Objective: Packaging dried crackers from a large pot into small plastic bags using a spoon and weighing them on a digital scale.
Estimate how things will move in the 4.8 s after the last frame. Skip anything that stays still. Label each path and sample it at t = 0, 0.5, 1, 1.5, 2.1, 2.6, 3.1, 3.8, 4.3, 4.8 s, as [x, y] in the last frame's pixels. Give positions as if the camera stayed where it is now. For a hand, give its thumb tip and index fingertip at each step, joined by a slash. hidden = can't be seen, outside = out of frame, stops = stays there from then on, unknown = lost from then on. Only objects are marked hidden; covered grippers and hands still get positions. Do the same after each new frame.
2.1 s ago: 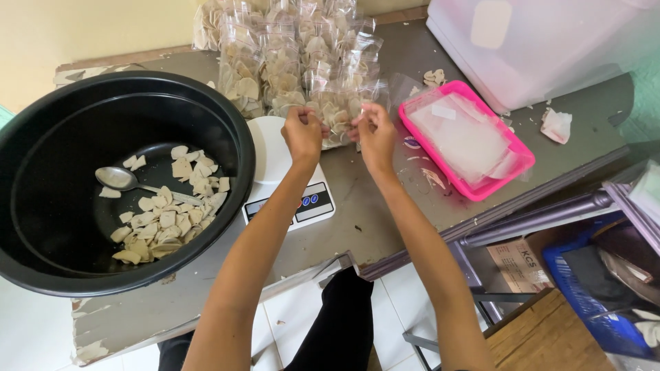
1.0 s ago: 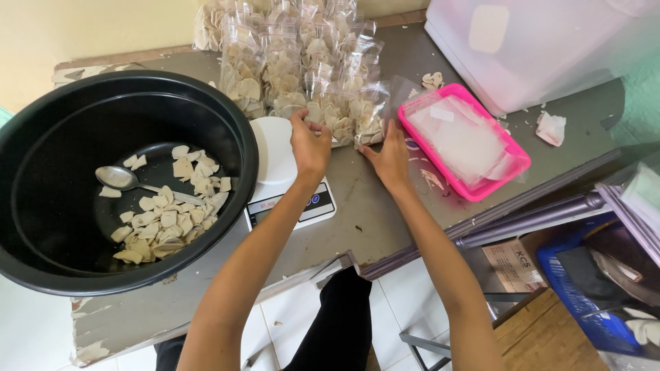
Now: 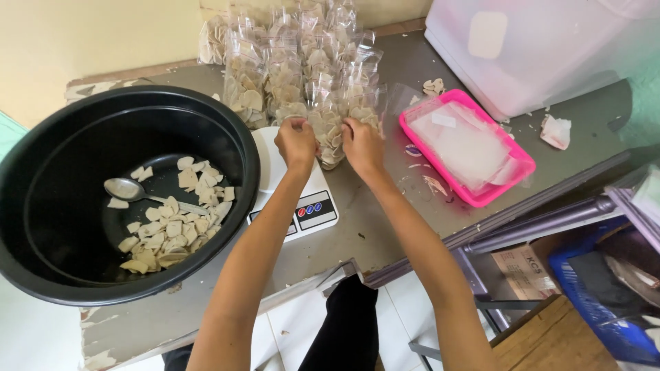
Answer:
filled clear bag of crackers: [364, 110] [364, 110] [364, 110] [365, 117] [365, 116] [364, 116] [367, 125] stops
left hand: [305, 125]/[306, 125] [301, 125]/[292, 122] [308, 116]/[305, 101] [313, 114]/[309, 100] [318, 116]/[311, 99] [315, 120]/[306, 102] [321, 131]/[319, 116] [271, 235]/[284, 229] [253, 246]/[264, 242] [246, 272]/[261, 272]
right hand: [343, 126]/[343, 123] [343, 129]/[342, 133] [354, 132]/[349, 133] [355, 149]/[387, 113] [350, 136]/[391, 107] [347, 143]/[395, 110] [374, 136]/[405, 115] [463, 142]/[459, 144] [404, 100]/[418, 102] [462, 92]/[467, 110]

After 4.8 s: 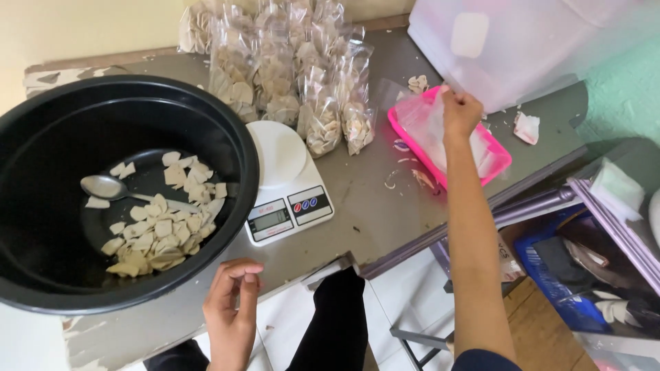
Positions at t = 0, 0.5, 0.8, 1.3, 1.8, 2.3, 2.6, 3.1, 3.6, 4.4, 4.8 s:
small clear plastic bag: [437, 118] [439, 107] [459, 122] [386, 185] [189, 338] outside [206, 341] [173, 358] [190, 352] [219, 348] [211, 357]
flat empty plastic bag: hidden [415, 114] [397, 114] stops
left hand: [249, 273]/[264, 272] [225, 293]/[239, 289] [241, 284]/[254, 280] [264, 299]/[274, 274] [171, 361]/[188, 332] [211, 363]/outside [201, 352]/[195, 369] outside/[175, 306] outside/[157, 308] outside/[199, 305] outside/[196, 297]
right hand: [447, 90]/[452, 107] [479, 72]/[460, 80] [503, 92]/[490, 97] [413, 192]/[407, 188] outside outside [232, 334]/[223, 332] [203, 360]/[190, 359] outside/[225, 360] [251, 359]/[231, 326] outside/[199, 351]

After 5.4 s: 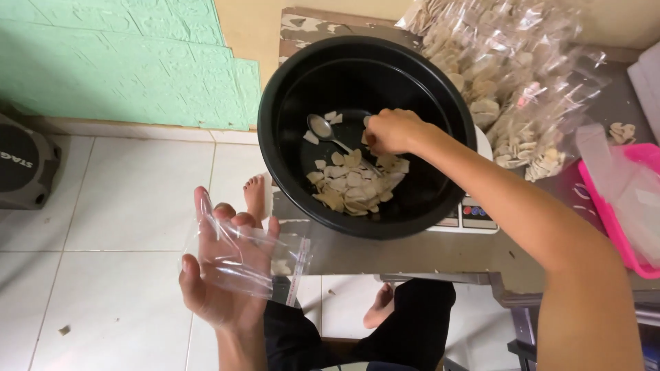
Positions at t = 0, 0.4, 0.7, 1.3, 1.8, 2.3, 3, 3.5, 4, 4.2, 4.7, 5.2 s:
small clear plastic bag: [245, 258] [241, 233] [253, 223] [290, 192] [284, 161] [297, 137] [319, 152] [298, 183] [278, 177] [271, 161] [320, 134] [326, 135]
metal spoon: [336, 141] [339, 132] [413, 111] [375, 150] [378, 141] [424, 116] [428, 103] [371, 150] [365, 141] [378, 131] [426, 111] [455, 64]
left hand: [188, 258]/[201, 195] [186, 222]/[201, 173] [192, 208]/[215, 156] [239, 158]/[254, 118] [227, 131]/[240, 106] [261, 120]/[252, 102] [268, 134]/[282, 122] [246, 170]/[261, 144] [222, 170]/[238, 141] [214, 154]/[230, 129] [286, 111]/[285, 104] [282, 117]/[299, 106]
right hand: [375, 154]/[374, 152] [370, 150]/[372, 146] [423, 81]/[423, 90] [380, 130]/[380, 140] [391, 118]/[393, 127] [465, 87]/[462, 91] [474, 72]/[464, 75] [380, 135]/[377, 136] [389, 121]/[384, 127] [410, 109]/[403, 116] [477, 76]/[462, 85] [527, 26]/[516, 31]

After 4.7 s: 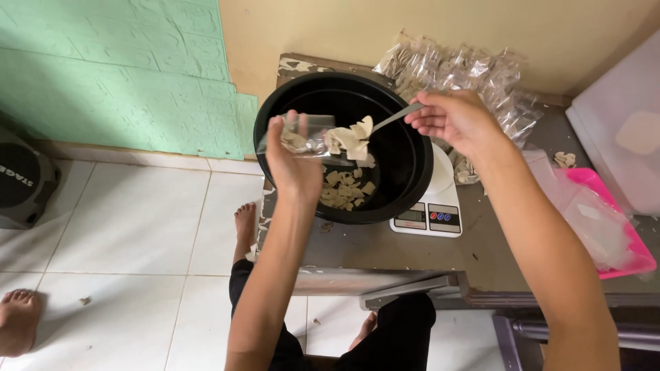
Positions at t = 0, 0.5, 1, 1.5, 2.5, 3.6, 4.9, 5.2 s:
small clear plastic bag: [304, 139] [308, 136] [285, 145] [276, 146] [307, 141] [300, 155] [296, 141] [292, 150]
metal spoon: [387, 121] [399, 81] [341, 131] [353, 160] [383, 124] [362, 158] [376, 120] [389, 90]
left hand: [277, 116]/[278, 117] [274, 119]/[288, 113] [248, 124]/[258, 120] [238, 126]/[250, 120] [280, 124]/[292, 116] [265, 136]/[276, 128] [265, 130]/[274, 117] [254, 137]/[274, 125]
right hand: [421, 93]/[412, 102] [444, 55]/[437, 58] [351, 125]/[345, 128] [361, 145]/[359, 150] [424, 94]/[417, 100] [368, 150]/[365, 153] [417, 93]/[410, 98] [434, 68]/[426, 69]

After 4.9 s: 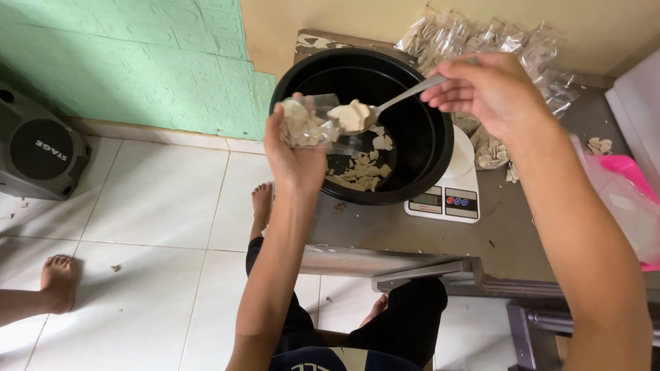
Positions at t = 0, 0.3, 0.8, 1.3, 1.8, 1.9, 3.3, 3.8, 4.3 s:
small clear plastic bag: [311, 122] [307, 131] [302, 142] [289, 146] [283, 124] [293, 117] [399, 148] [384, 167] [388, 181]
metal spoon: [394, 101] [409, 68] [390, 134] [365, 147] [390, 114] [409, 98] hidden [350, 148] [350, 148]
left hand: [281, 109]/[290, 97] [269, 117]/[289, 105] [265, 125]/[280, 116] [250, 132]/[268, 118] [242, 110]/[255, 101] [255, 105]/[268, 93] [373, 171]/[345, 137] [378, 194]/[360, 153] [389, 218]/[363, 170]
right hand: [440, 72]/[432, 78] [459, 45]/[451, 46] [405, 120]/[402, 122] [381, 128]/[379, 131] [429, 92]/[423, 97] [451, 77]/[445, 81] [436, 150]/[425, 144] [407, 187]/[407, 163] [414, 206]/[414, 172]

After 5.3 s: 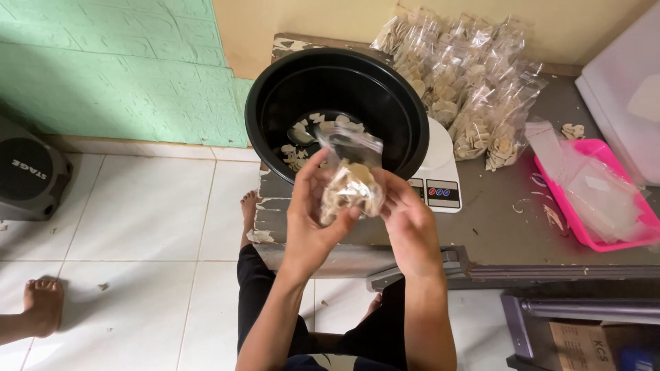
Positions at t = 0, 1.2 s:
small clear plastic bag: [351, 180] [371, 179]

